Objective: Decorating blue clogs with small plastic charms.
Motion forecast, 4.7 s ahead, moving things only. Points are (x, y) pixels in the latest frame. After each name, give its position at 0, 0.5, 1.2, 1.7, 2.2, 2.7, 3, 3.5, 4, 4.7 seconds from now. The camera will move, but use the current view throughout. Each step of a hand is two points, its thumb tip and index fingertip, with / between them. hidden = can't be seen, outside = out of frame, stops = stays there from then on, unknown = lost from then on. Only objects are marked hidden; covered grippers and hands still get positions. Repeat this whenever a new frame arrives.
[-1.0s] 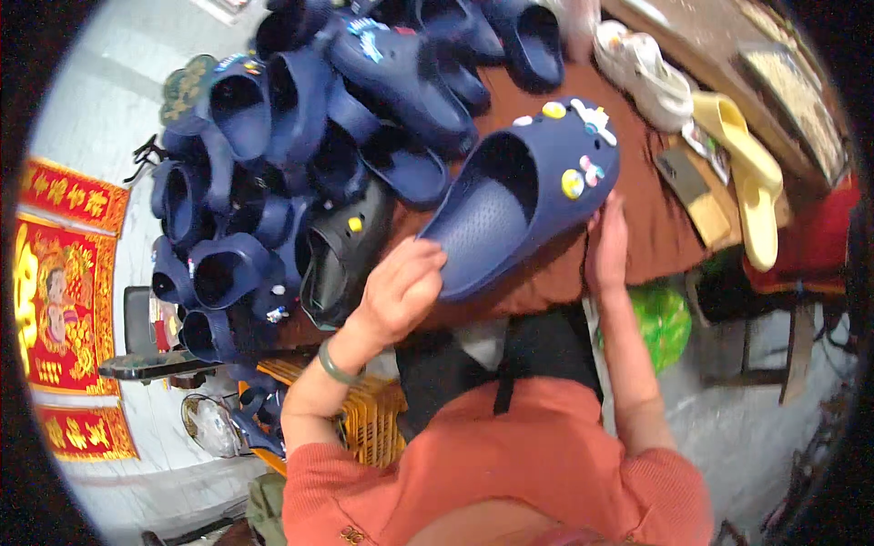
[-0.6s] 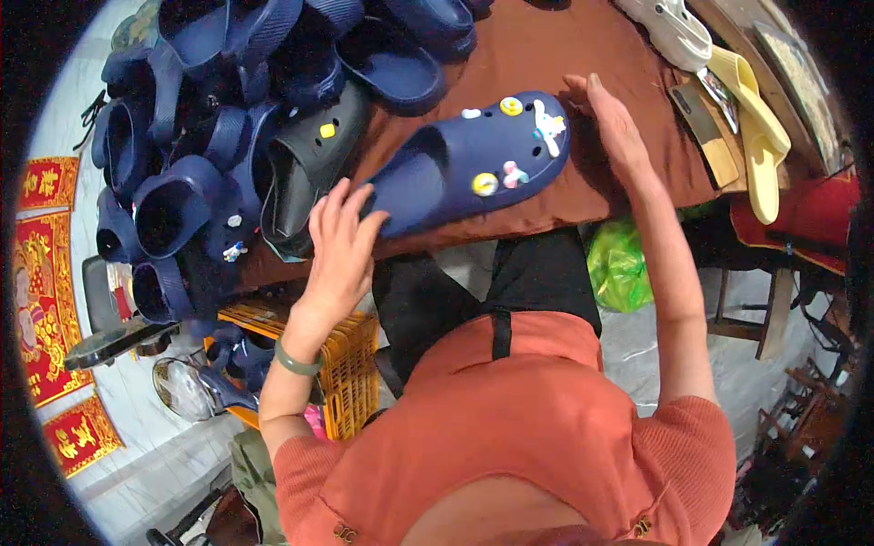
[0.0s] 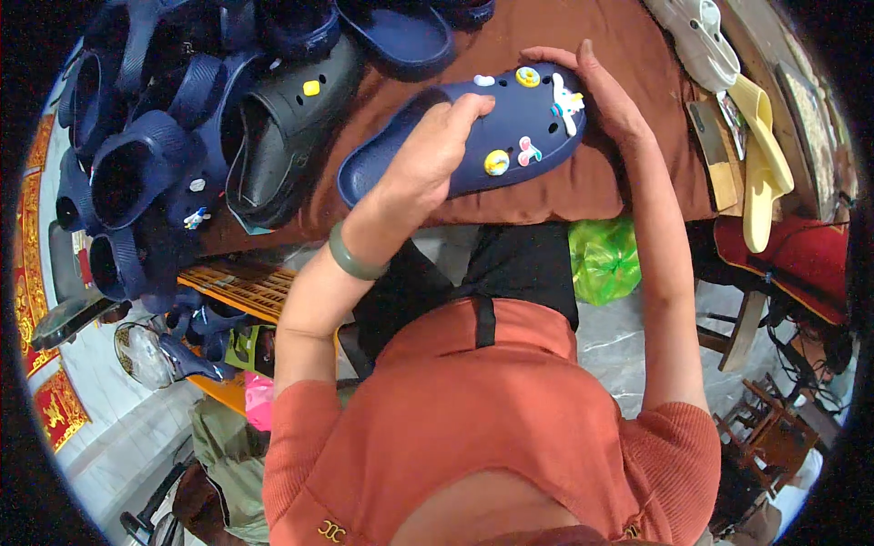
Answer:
white bunny charm: (565, 104) (561, 93) (554, 85) (564, 16) (525, 3) stops
round yellow charm: (527, 76) (527, 76) (527, 76) (527, 76) (527, 76) (523, 69) (515, 66) (590, 8) (556, 11) (556, 11)
left hand: (488, 103)/(507, 113) (487, 89)/(513, 99) (492, 127)/(515, 90) (496, 91)/(521, 111) (493, 88)/(521, 103) (495, 85)/(526, 101) (493, 85)/(522, 103) (469, 69)/(516, 84) (457, 90)/(486, 76) (460, 71)/(498, 75)
right hand: (578, 39)/(524, 57) (548, 127)/(537, 58) (553, 97)/(551, 58) (556, 21)/(571, 3) (552, 31)/(527, 18) (524, 80)/(498, 72) (518, 63)/(502, 67) (573, 9)/outside (495, 90)/(478, 73) (480, 70)/(482, 69)

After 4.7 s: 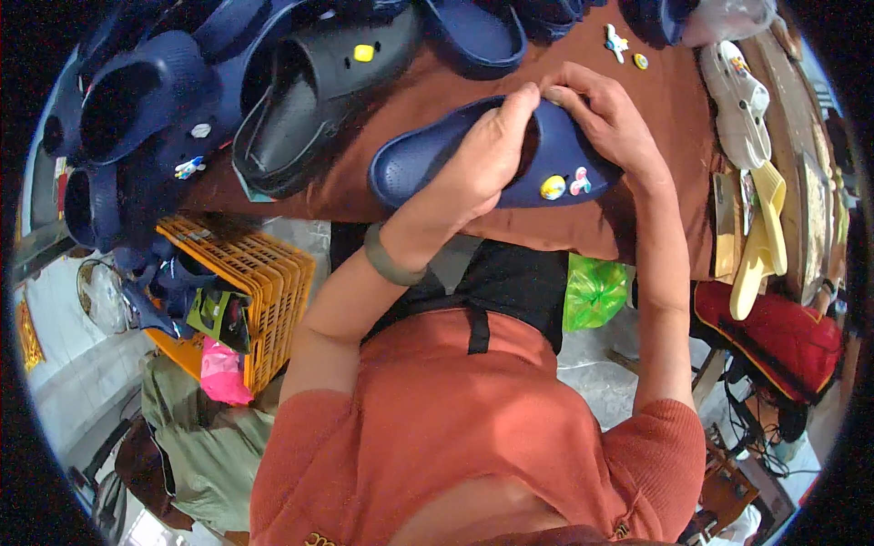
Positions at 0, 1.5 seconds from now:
navy blue clog with charms: (497, 154) (490, 128)
left hand: (531, 85)/(561, 100) (562, 90)/(568, 93)
right hand: (548, 90)/(545, 88) (573, 176)/(550, 69)

